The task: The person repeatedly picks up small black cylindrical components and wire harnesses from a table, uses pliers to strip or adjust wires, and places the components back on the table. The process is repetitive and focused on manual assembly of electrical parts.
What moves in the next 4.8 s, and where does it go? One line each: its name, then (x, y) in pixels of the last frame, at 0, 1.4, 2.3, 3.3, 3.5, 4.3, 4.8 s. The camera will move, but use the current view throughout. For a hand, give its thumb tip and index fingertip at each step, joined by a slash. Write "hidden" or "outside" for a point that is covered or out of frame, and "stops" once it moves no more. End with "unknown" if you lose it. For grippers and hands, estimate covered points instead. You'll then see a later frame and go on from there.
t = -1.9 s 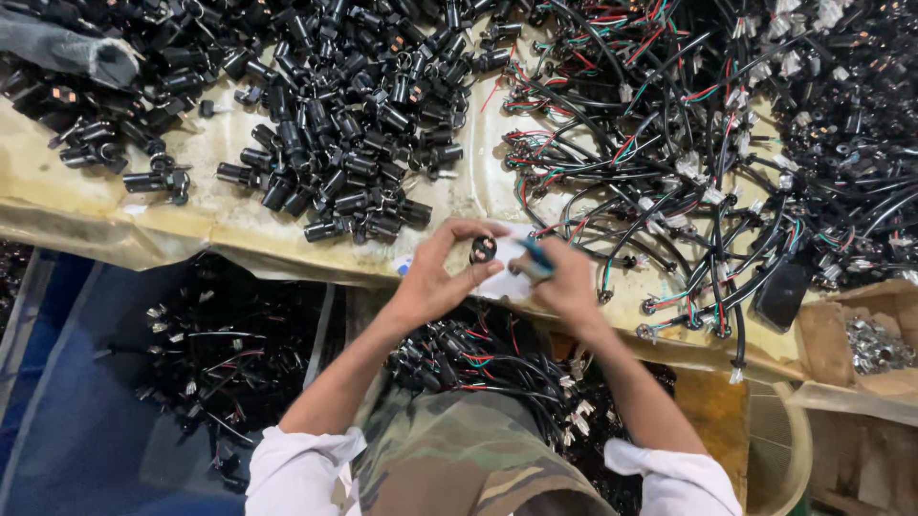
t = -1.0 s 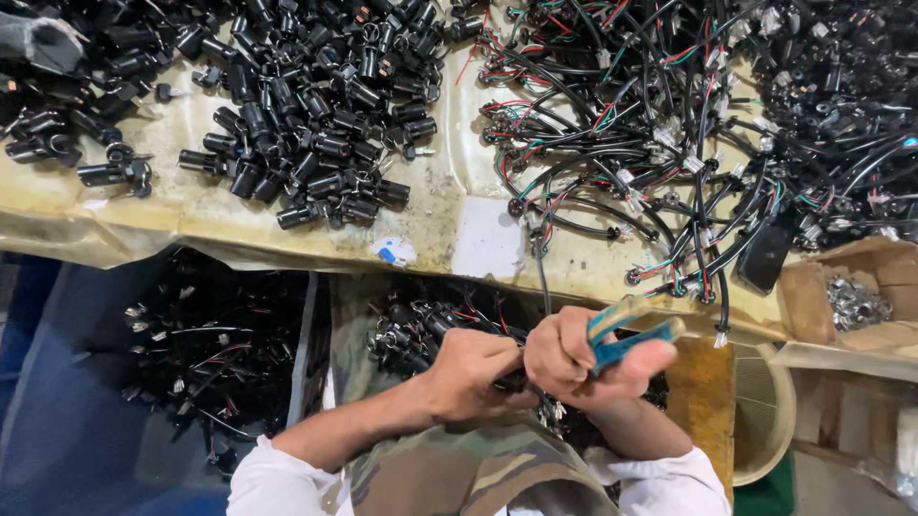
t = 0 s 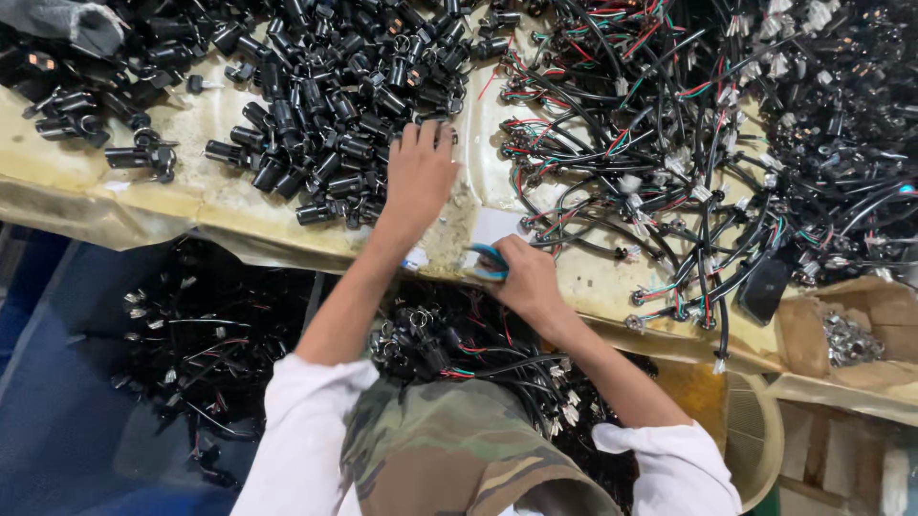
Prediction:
blue-handled pliers: (488, 261) (548, 342) (624, 341) (506, 256) (509, 263) (509, 249) (522, 259)
black cylindrical key switch: (435, 135) (505, 324) (521, 346) hidden hidden hidden hidden
black wire harness: (581, 245) hidden (540, 275) hidden hidden hidden hidden
black cylindrical key switch: hidden hidden hidden (447, 221) (433, 303) (453, 292) (467, 285)
left hand: (454, 169)/(450, 141) (506, 353)/(519, 326) (519, 386)/(511, 362) (451, 237)/(445, 208) (441, 326)/(439, 295) (470, 371)/(473, 355) (493, 306)/(494, 289)
right hand: (487, 269)/(500, 256) (550, 347)/(554, 323) (631, 347)/(591, 348) (514, 272)/(513, 241) (520, 275)/(515, 249) (522, 262)/(514, 235) (509, 263)/(524, 255)

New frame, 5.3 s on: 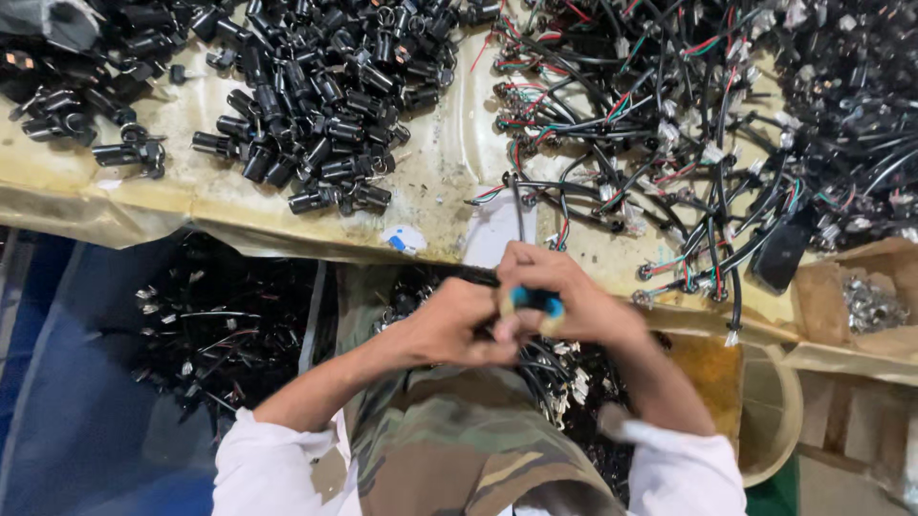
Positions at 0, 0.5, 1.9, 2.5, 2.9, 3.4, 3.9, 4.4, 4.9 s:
blue-handled pliers: (532, 304) (626, 355) (496, 249) (529, 275) (630, 299) (538, 173) (498, 243) (494, 227) (624, 278)
black cylindrical key switch: (485, 331) (515, 374) hidden hidden hidden hidden hidden hidden hidden
black wire harness: (519, 222) (569, 285) hidden hidden hidden hidden hidden hidden hidden
black cylindrical key switch: (372, 195) (372, 195) (430, 205) (483, 290) (521, 342) hidden hidden hidden hidden
black wire harness: (545, 185) (545, 185) (565, 208) (527, 208) (548, 254) (517, 335) hidden hidden hidden
black cylindrical key switch: hidden hidden hidden hidden hidden hidden (429, 108) (471, 224) (484, 275)
black wire harness: hidden hidden hidden hidden hidden hidden (549, 171) (542, 171) (564, 201)
left hand: (508, 345)/(497, 322) (542, 402)/(522, 370) (454, 220)/(440, 190) (503, 303)/(499, 283) (539, 354)/(519, 337) (458, 352)/(485, 324) (447, 129)/(439, 102) (485, 240)/(473, 201) (501, 293)/(502, 279)
right hand: (491, 320)/(498, 297) (667, 368)/(597, 377) (487, 248)/(504, 234) (491, 278)/(515, 263) (654, 312)/(590, 327) (537, 174)/(541, 158) (501, 251)/(507, 227) (497, 242)/(500, 216) (525, 271)/(542, 256)

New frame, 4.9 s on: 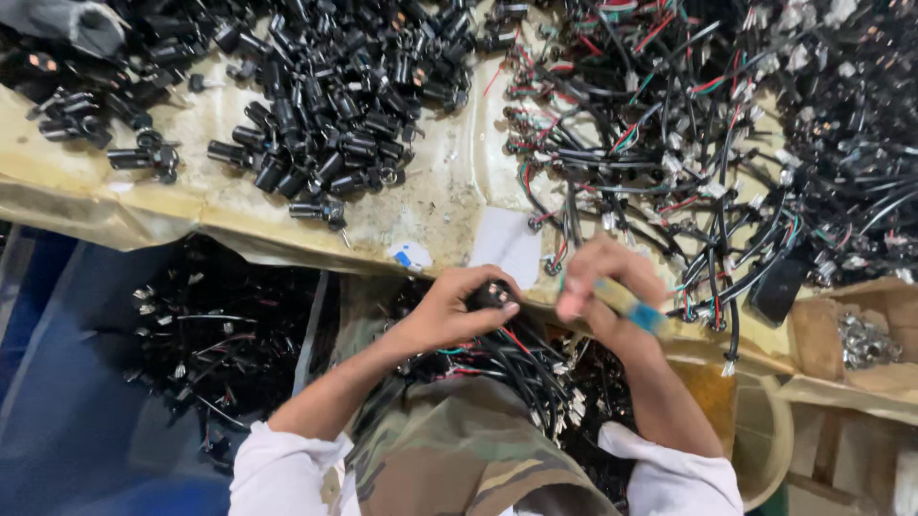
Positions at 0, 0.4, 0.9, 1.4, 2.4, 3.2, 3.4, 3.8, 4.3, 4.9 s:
blue-handled pliers: (628, 307) (527, 332) (621, 369) (590, 189) (519, 264) (514, 334) (537, 308) (510, 300) (648, 325) (613, 351)
black cylindrical key switch: (491, 297) (484, 323) (517, 376) hidden hidden hidden hidden hidden hidden hidden
black wire harness: (572, 229) (497, 248) (549, 292) (512, 368) hidden hidden hidden hidden hidden hidden
black cylindrical key switch: hidden hidden hidden hidden (471, 249) (449, 261) (456, 262) (465, 273) (486, 302) (492, 339)
black wire harness: hidden hidden hidden hidden (590, 210) (550, 264) (569, 255) (537, 254) (621, 241) (523, 269)
left hand: (506, 316)/(508, 301) (511, 345)/(493, 327) (547, 390)/(527, 371) (459, 382)/(488, 338) (472, 253)/(487, 229) (446, 231)/(457, 254) (452, 238)/(462, 257) (465, 246)/(472, 254) (511, 325)/(522, 288) (515, 352)/(514, 332)
right hand: (532, 295)/(549, 281) (489, 317)/(512, 299) (626, 383)/(576, 376) (587, 179)/(605, 174) (510, 262)/(528, 253) (489, 335)/(501, 322) (504, 311)/(518, 303) (477, 291)/(491, 292) (550, 317)/(563, 303) (593, 361)/(570, 337)

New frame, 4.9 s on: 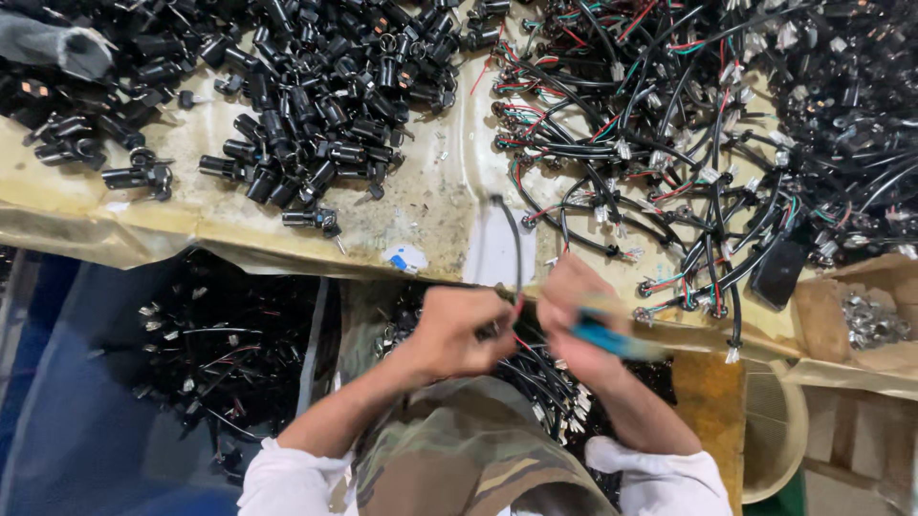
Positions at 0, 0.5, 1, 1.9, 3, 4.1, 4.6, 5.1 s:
blue-handled pliers: (608, 335) (621, 279) (561, 203) (594, 172) (504, 241) (618, 323) (626, 336) (623, 261)
black cylindrical key switch: (489, 330) (488, 355) hidden hidden hidden hidden hidden hidden
black wire harness: (516, 258) (533, 296) hidden hidden hidden hidden hidden hidden
black cylindrical key switch: hidden hidden hidden (437, 225) (468, 224) (485, 304) (492, 339) (484, 368)
black wire harness: hidden hidden hidden (566, 173) (574, 204) (580, 232) (480, 262) (500, 299)
left hand: (512, 341)/(511, 322) (493, 388)/(499, 371) (388, 248)/(397, 224) (447, 236)/(451, 220) (481, 230)/(475, 212) (506, 329)/(509, 305) (513, 352)/(504, 336) (489, 404)/(493, 380)
right hand: (587, 347)/(565, 324) (602, 289)/(580, 294) (525, 203)/(535, 196) (554, 193)/(565, 180) (503, 250)/(508, 227) (544, 304)/(552, 290) (585, 324)/(571, 325) (620, 262)/(585, 280)

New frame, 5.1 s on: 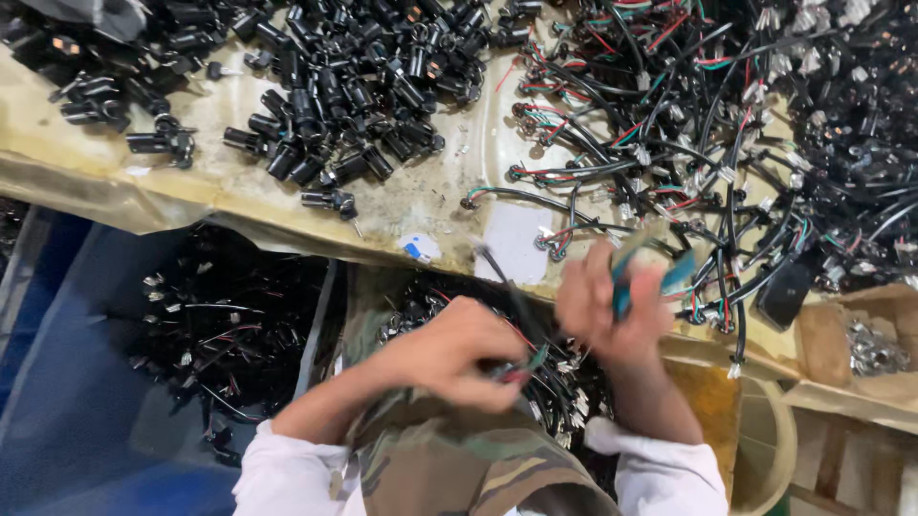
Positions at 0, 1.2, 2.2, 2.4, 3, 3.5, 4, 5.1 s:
blue-handled pliers: (645, 272) (514, 263) (660, 393) (692, 347) (649, 370) (469, 229) (501, 248) (570, 317)
black cylindrical key switch: hidden (470, 226) (528, 380) (531, 378) (526, 338) hidden hidden hidden
black wire harness: hidden (583, 210) (575, 295) (575, 300) (575, 273) hidden hidden hidden
black cylindrical key switch: hidden hidden hidden hidden hidden hidden (413, 139) (498, 315)
black wire harness: (534, 198) (534, 198) (534, 198) (534, 198) (534, 198) (560, 215) (612, 231) (523, 237)
left hand: (499, 405)/(504, 381) (493, 242)/(481, 216) (550, 398)/(560, 357) (549, 398)/(559, 359) (541, 372)/(542, 345) (442, 328)/(471, 307) (427, 159)/(418, 131) (519, 334)/(515, 319)
right hand: (643, 273)/(604, 289) (505, 273)/(519, 257) (692, 412)/(615, 398) (753, 379)/(653, 372) (651, 379)/(604, 367) (470, 220)/(474, 206) (507, 264)/(509, 234) (529, 321)/(547, 311)

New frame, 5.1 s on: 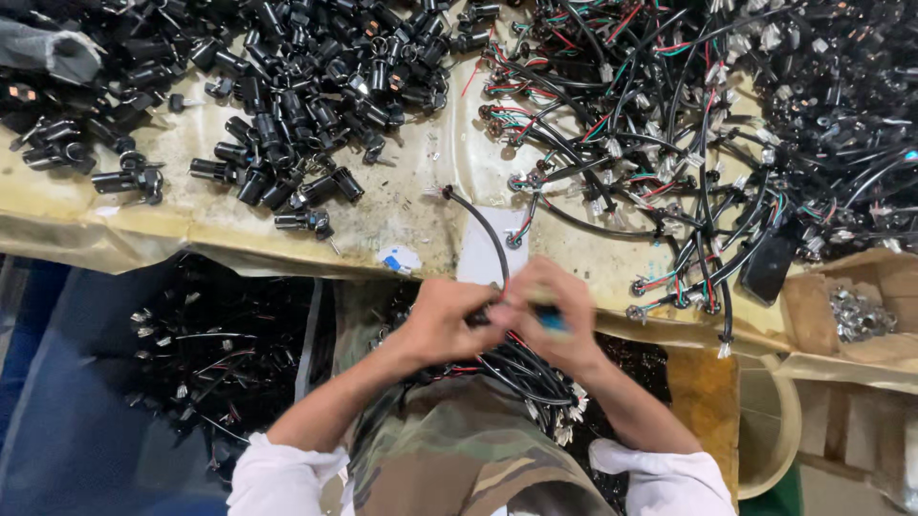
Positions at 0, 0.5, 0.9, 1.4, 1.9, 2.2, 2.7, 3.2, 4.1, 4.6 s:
blue-handled pliers: (546, 311) (610, 303) (593, 176) (487, 263) (505, 269) (565, 297) (632, 361) (590, 305) (499, 312) (514, 327)
black cylindrical key switch: (479, 315) (504, 354) hidden hidden hidden hidden hidden hidden hidden hidden
black wire harness: (491, 236) (497, 266) hidden hidden hidden hidden hidden hidden hidden hidden
black cylindrical key switch: hidden hidden hidden (378, 169) (463, 266) (473, 279) (494, 318) (459, 280) (455, 280) (466, 292)
black wire harness: hidden hidden hidden (578, 260) (578, 235) (566, 244) (579, 260) (544, 231) (499, 237) (505, 247)
left hand: (502, 333)/(496, 317) (508, 385)/(507, 362) (448, 365)/(476, 339) (395, 183)/(385, 150) (501, 285)/(482, 258) (462, 270)/(483, 278) (514, 341)/(517, 318) (469, 287)/(474, 295) (450, 262)/(463, 275) (456, 274)/(471, 283)
right hand: (506, 319)/(524, 307) (621, 305)/(582, 313) (545, 176)/(566, 177) (492, 275)/(496, 251) (498, 282)/(510, 258) (524, 291)/(544, 288) (552, 325)/(565, 312) (522, 302)/(540, 291) (468, 297)/(481, 295) (487, 304)/(497, 308)

